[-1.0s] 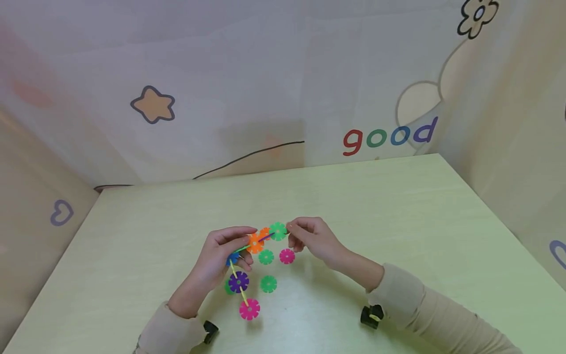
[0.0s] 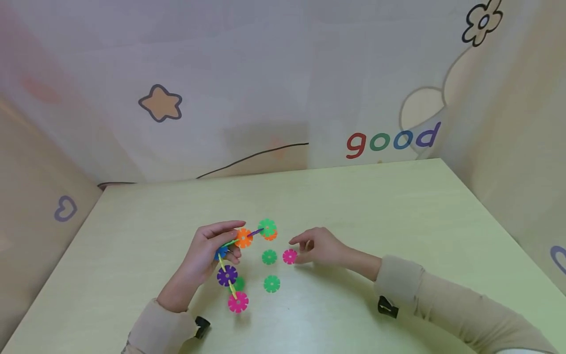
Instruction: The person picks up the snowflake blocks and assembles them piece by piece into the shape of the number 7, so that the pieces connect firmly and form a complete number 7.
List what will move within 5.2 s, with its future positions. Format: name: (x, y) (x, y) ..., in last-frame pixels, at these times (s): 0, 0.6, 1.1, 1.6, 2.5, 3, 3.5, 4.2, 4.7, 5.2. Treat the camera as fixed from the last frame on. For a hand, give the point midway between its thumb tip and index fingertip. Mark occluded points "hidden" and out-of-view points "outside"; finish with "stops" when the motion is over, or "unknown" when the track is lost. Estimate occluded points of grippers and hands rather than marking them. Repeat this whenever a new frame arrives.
multicolored snowflake block chain: (244, 238) (245, 238) (249, 240) (251, 241) (257, 246) (260, 250) (260, 249) (260, 254) (257, 253) (262, 255)
pink snowflake block: (290, 257) (291, 260) (296, 260) (298, 243) (299, 234) (298, 236) (300, 238) (301, 243) (296, 246) (298, 240)
left hand: (247, 225) (248, 225) (252, 227) (255, 229) (261, 233) (265, 239) (268, 240) (270, 246) (267, 245) (272, 248)
right hand: (295, 248) (294, 255) (299, 253) (301, 240) (301, 231) (301, 233) (302, 236) (302, 244) (299, 245) (301, 238)

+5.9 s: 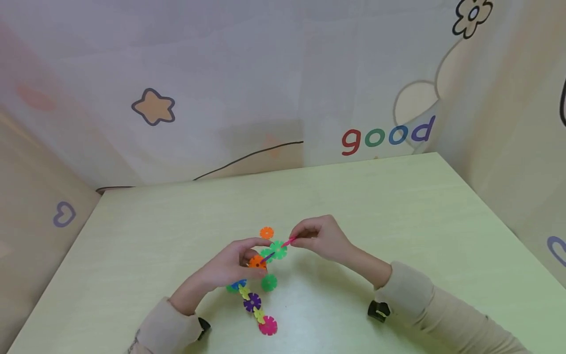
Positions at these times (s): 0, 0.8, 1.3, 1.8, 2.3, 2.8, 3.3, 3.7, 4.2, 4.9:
multicolored snowflake block chain: (257, 264) (240, 261) (231, 261) (228, 262) (230, 260) (233, 259) (236, 259) stops
pink snowflake block: (289, 241) (268, 247) (261, 251) (259, 251) (261, 249) (263, 248) (265, 246) stops
orange snowflake block: (267, 233) (267, 233) (267, 233) (265, 233) (279, 232) (282, 236) (279, 239) stops
left hand: (275, 253) (267, 251) (259, 253) (258, 254) (261, 252) (262, 251) (263, 252) stops
right hand: (293, 238) (280, 230) (271, 226) (270, 230) (280, 227) (284, 231) (282, 234) stops

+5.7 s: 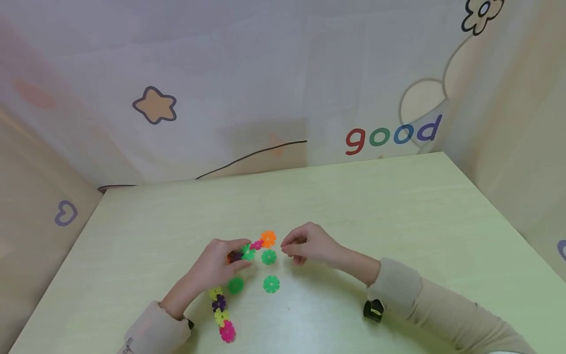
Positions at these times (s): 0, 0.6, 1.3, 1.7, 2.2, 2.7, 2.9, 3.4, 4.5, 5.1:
multicolored snowflake block chain: (230, 259) (224, 254) (226, 255) (229, 259) (230, 260) (231, 261) (231, 261) (231, 262) (230, 268) (228, 270)
orange snowflake block: (268, 239) (260, 232) (263, 236) (267, 240) (271, 243) (272, 246) (272, 246) (271, 246) (270, 249) (269, 250)
green snowflake block: (272, 284) (272, 284) (275, 285) (284, 271) (292, 249) (292, 241) (289, 239) (284, 239) (282, 243) (281, 245)
left hand: (258, 249) (251, 245) (253, 246) (256, 249) (259, 252) (260, 254) (260, 254) (260, 254) (272, 253) (271, 254)
right hand: (285, 245) (279, 270) (279, 278) (288, 263) (296, 245) (296, 237) (294, 236) (289, 236) (287, 241) (285, 242)

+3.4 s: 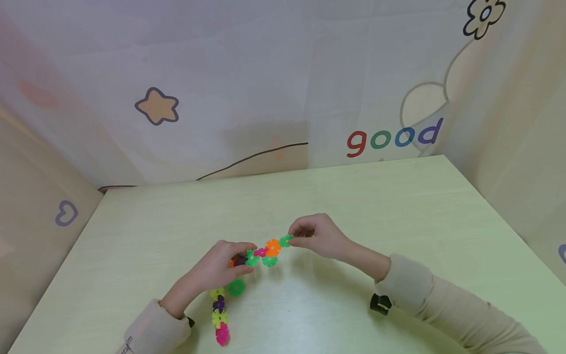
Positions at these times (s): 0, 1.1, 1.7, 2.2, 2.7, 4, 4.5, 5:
multicolored snowflake block chain: (232, 264) (231, 270) (229, 272) (229, 271) (226, 271) (224, 280) (217, 274) (212, 272)
pink snowflake block: (261, 252) (260, 252) (258, 254) (258, 253) (258, 254) (250, 246) (238, 240) (234, 237)
orange snowflake block: (272, 248) (271, 251) (270, 252) (270, 251) (270, 253) (260, 243) (247, 235) (243, 232)
green snowflake block: (286, 241) (283, 245) (282, 246) (282, 245) (283, 248) (270, 235) (256, 226) (252, 223)
left hand: (261, 255) (273, 254) (272, 256) (274, 250) (275, 253) (266, 245) (253, 235) (249, 232)
right hand: (291, 238) (288, 243) (286, 244) (288, 243) (288, 246) (284, 239) (278, 244) (273, 251)

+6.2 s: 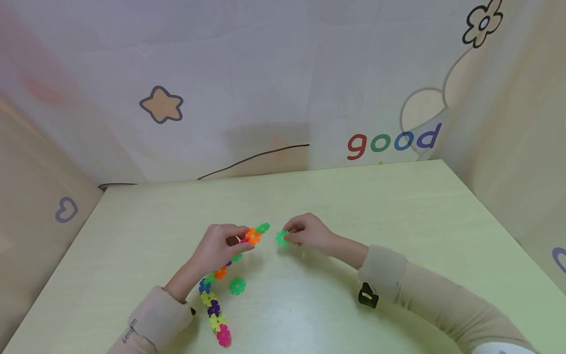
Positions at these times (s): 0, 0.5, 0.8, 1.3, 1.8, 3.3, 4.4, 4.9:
multicolored snowflake block chain: (219, 272) (223, 272) (225, 275) (227, 277) (229, 276) (220, 284) (209, 286) (210, 287)
pink snowflake block: (244, 240) (247, 242) (250, 243) (253, 246) hidden (240, 253) (215, 248) (216, 248)
orange snowflake block: (253, 236) (256, 238) (258, 240) (263, 243) (264, 244) (251, 247) (219, 236) (220, 237)
green snowflake block: (263, 228) (267, 231) (269, 232) (272, 236) (274, 236) (258, 235) (222, 223) (223, 223)
green snowflake block: (283, 239) (286, 223) (287, 223) (283, 229) (285, 229) (267, 227) (225, 213) (226, 214)
left hand: (259, 236) (262, 239) (265, 240) (269, 242) (274, 237) (263, 230) (228, 217) (229, 217)
right hand: (286, 233) (290, 220) (290, 219) (286, 224) (288, 224) (281, 227) (248, 273) (244, 281)

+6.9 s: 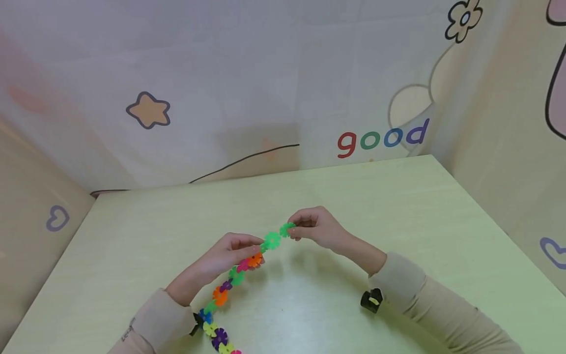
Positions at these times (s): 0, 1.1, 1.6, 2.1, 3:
multicolored snowflake block chain: (220, 296) (222, 294) (224, 292) (236, 283) (252, 269)
pink snowflake block: (244, 265) (248, 267) (248, 265) (258, 255) (280, 246)
orange snowflake block: (255, 260) (256, 262) (256, 258) (269, 248) (291, 240)
green snowflake block: (264, 248) (264, 246) (265, 245) (278, 240) (301, 236)
green snowflake block: (272, 241) (275, 243) (275, 240) (288, 234) (312, 231)
green snowflake block: (287, 230) (285, 233) (286, 231) (300, 226) (323, 224)
left hand: (267, 242) (277, 246) (277, 243) (266, 249) (259, 264)
right hand: (290, 227) (289, 233) (289, 232) (301, 226) (322, 223)

